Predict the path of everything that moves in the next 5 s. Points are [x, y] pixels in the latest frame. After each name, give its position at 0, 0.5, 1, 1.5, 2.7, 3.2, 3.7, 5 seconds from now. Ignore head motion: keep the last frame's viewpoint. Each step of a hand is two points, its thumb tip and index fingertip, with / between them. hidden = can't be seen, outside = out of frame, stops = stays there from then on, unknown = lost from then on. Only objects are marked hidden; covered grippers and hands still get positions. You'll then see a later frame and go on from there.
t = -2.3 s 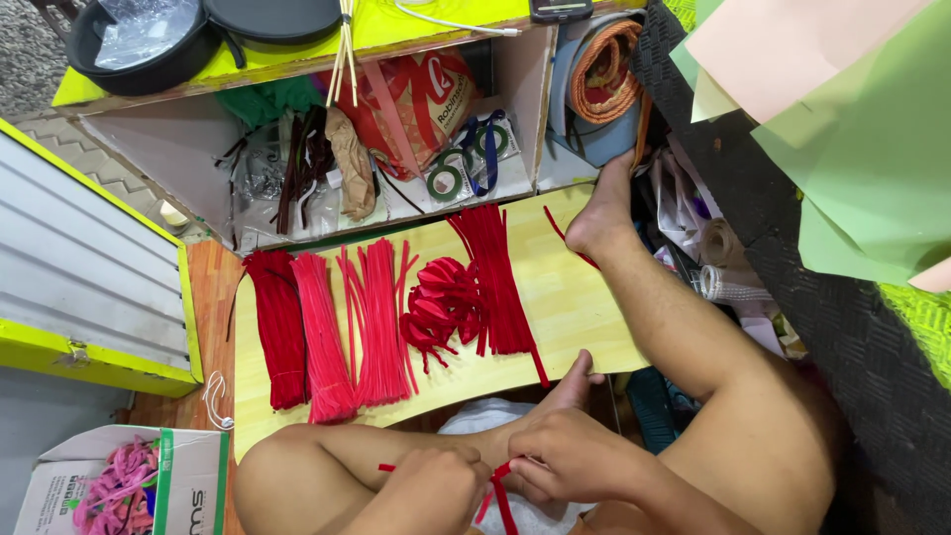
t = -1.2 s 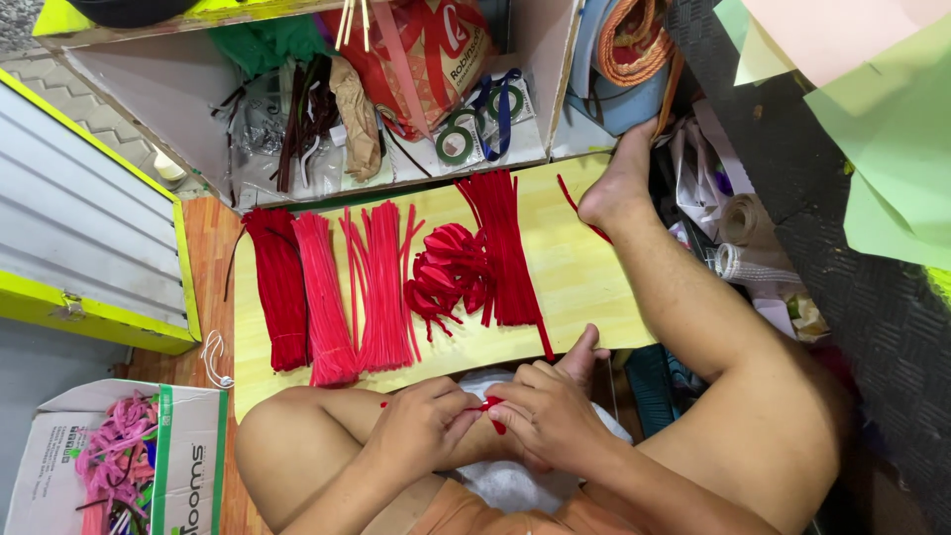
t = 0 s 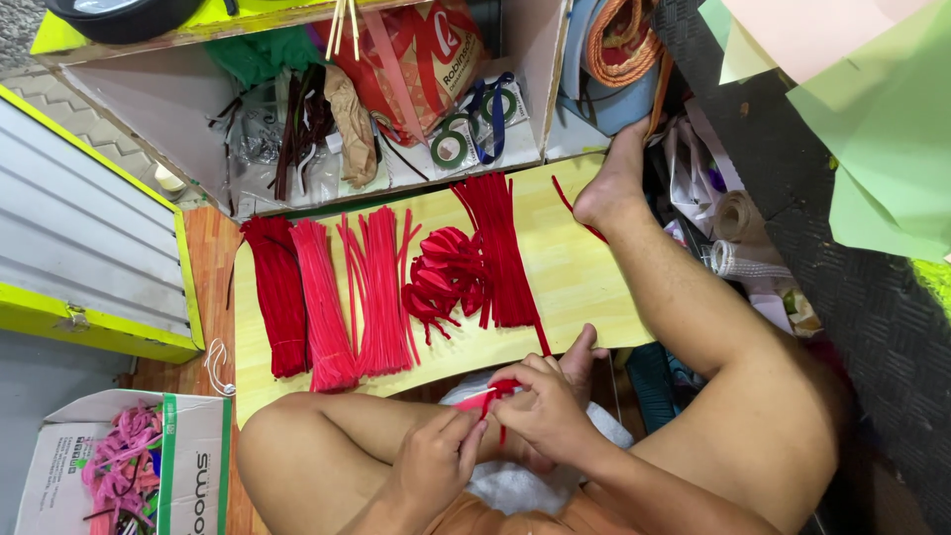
red and pink pipe cleaner petal: [492, 395] [505, 391] [495, 416] [493, 417] [485, 436] [480, 428] [489, 423] [494, 460]
thin wooden stick: [487, 403] [482, 408] [476, 414] [475, 415] [469, 431] [462, 424] [466, 417] hidden
left hand: [477, 429]/[483, 417] [481, 436]/[476, 424] [468, 418]/[475, 415] [465, 425]/[470, 429] [460, 446]/[462, 450] [469, 446]/[463, 448] [467, 440]/[459, 444] [465, 451]/[453, 476]
right hand: [492, 403]/[490, 385] [497, 405]/[505, 399] [496, 402]/[485, 399] [495, 398]/[487, 396] [484, 414]/[478, 415] [481, 405]/[475, 403] [491, 403]/[485, 406] [488, 430]/[478, 434]

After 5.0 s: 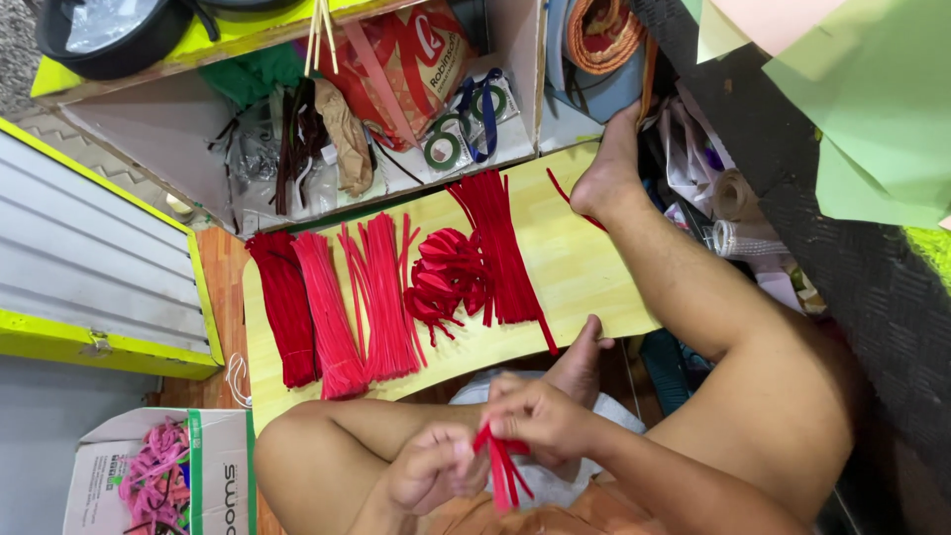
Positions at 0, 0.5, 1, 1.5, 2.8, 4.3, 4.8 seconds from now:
red and pink pipe cleaner petal: [499, 458] [482, 420] [490, 420] [496, 449] [481, 376] [486, 380] [494, 394]
left hand: [470, 451]/[460, 476] [431, 402]/[446, 419] [489, 406]/[473, 410] [495, 420]/[484, 426] [468, 373]/[468, 362] [469, 369]/[474, 368] [484, 381]/[487, 379]
right hand: [490, 429]/[482, 433] [509, 388]/[500, 380] [503, 398]/[503, 396] [500, 407]/[517, 410] [521, 328]/[518, 313] [507, 359]/[507, 368] [487, 363]/[478, 345]

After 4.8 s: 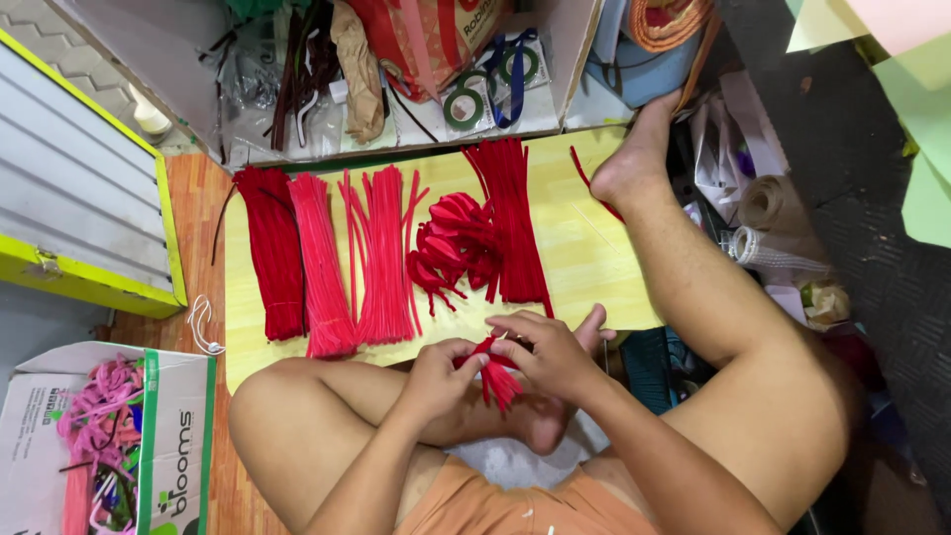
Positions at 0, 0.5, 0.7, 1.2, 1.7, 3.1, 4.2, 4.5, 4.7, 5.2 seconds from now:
red and pink pipe cleaner petal: [495, 369] [489, 361] [489, 362] [499, 362] [513, 337] [494, 362] [490, 360] [482, 350] stops
left hand: [484, 354]/[486, 353] [477, 347]/[480, 344] [476, 353]/[479, 348] [478, 347]/[492, 337] [423, 321]/[425, 314] [479, 344]/[484, 342] [476, 341]/[484, 344] [466, 334]/[472, 335] [468, 335]/[473, 337] [464, 331]/[468, 330]
right hand: [495, 337]/[487, 317] [567, 288]/[563, 292] [534, 316]/[547, 285] [500, 357]/[501, 344] [529, 314]/[522, 311] [514, 339]/[513, 344] [515, 341]/[513, 331] [501, 348]/[498, 355] [505, 349]/[500, 354] [492, 353]/[487, 351]

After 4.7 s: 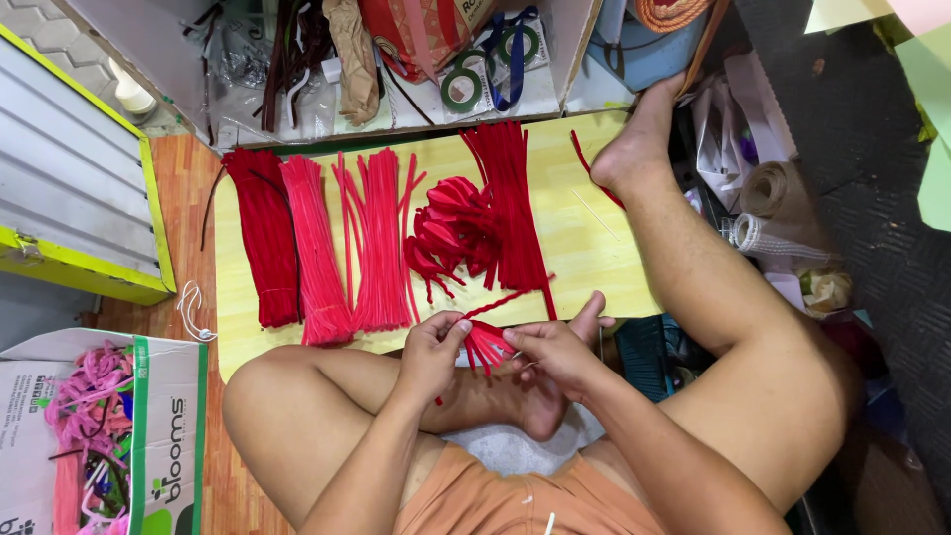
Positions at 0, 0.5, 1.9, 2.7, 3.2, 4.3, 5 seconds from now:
left hand: [466, 325]/[471, 326] [463, 321]/[466, 320] [479, 336]/[471, 320] [483, 335]/[471, 328] [483, 336]/[471, 326] [483, 334]/[468, 318] [470, 321]/[467, 315]
right hand: [504, 339]/[498, 344] [491, 343]/[486, 341] [488, 345]/[486, 348] [487, 339]/[485, 330] [485, 341]/[482, 339] [489, 338]/[477, 346] [482, 344]/[472, 353]

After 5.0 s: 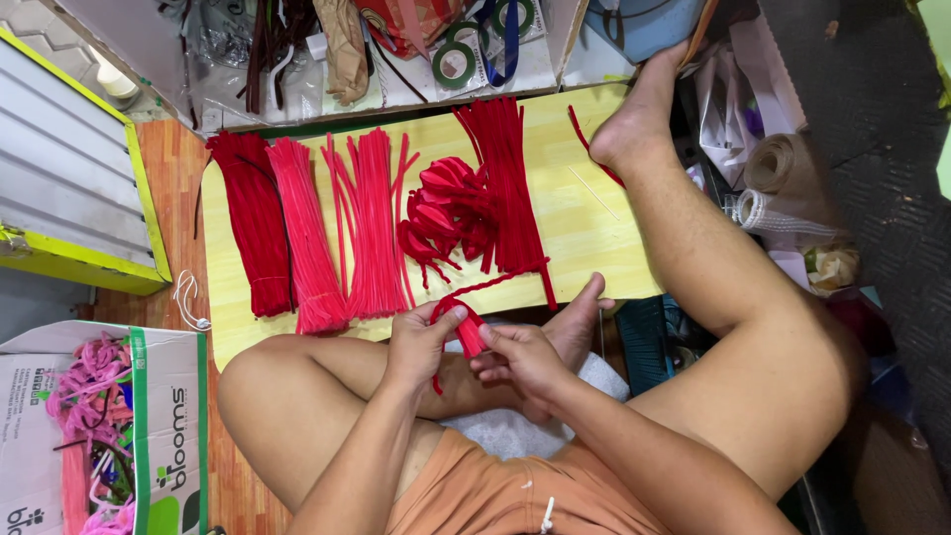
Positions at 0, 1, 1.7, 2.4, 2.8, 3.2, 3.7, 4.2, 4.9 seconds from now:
red and pink pipe cleaner petal: [467, 327] [470, 323] [473, 324] [476, 319] [487, 308] [486, 311] [485, 313] [483, 319] [484, 331]
left hand: [466, 305]/[463, 299] [468, 311]/[470, 306] [474, 329]/[470, 314] [476, 326]/[470, 308] [465, 308]/[464, 297] [477, 321]/[476, 317] [476, 327]/[469, 294] [486, 351]/[502, 323] [474, 334]/[500, 326]
right hand: [479, 329]/[469, 338] [472, 342]/[470, 335] [475, 340]/[475, 330] [469, 335]/[464, 331] [481, 325]/[475, 322] [477, 323]/[471, 322] [477, 328]/[471, 328] [482, 340]/[477, 338] [519, 296]/[510, 276]

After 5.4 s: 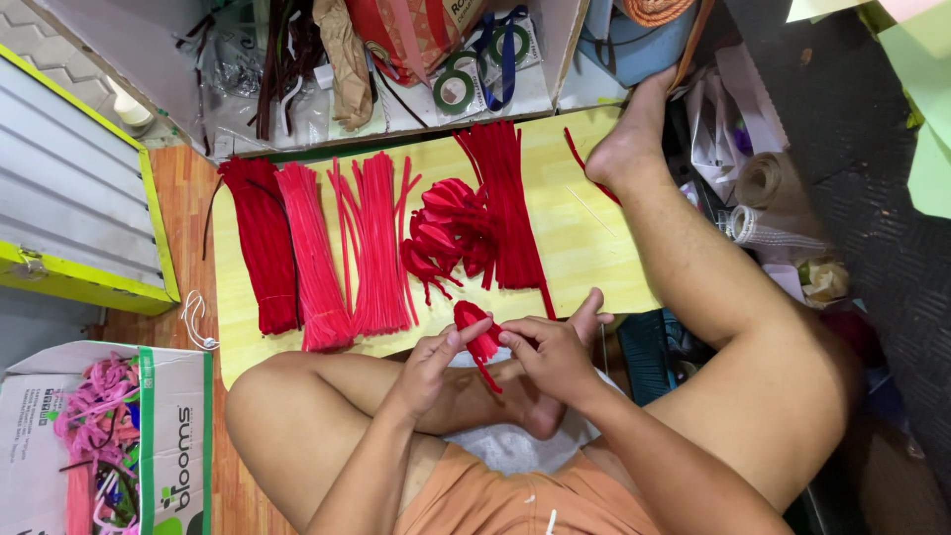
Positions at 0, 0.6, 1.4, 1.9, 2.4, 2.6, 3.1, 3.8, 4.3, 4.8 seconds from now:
red and pink pipe cleaner petal: [475, 330] [477, 329] [480, 329] [469, 343] [471, 360] [473, 361] [492, 321] [479, 322] [459, 302] [424, 267]
left hand: [459, 334]/[489, 318] [478, 355]/[490, 318] [473, 354]/[487, 317] [450, 325]/[453, 301] [455, 337]/[464, 325] [452, 332]/[460, 326] [477, 346]/[478, 307] [457, 339]/[487, 314] [424, 315]/[455, 290] [407, 311]/[437, 279]
right hand: [504, 330]/[495, 329] [490, 328]/[475, 334] [481, 343]/[474, 340] [476, 360]/[470, 357] [480, 369]/[477, 380] [479, 369]/[476, 379] [493, 333]/[487, 332] [482, 346]/[495, 305] [456, 313]/[462, 286] [444, 297]/[450, 281]

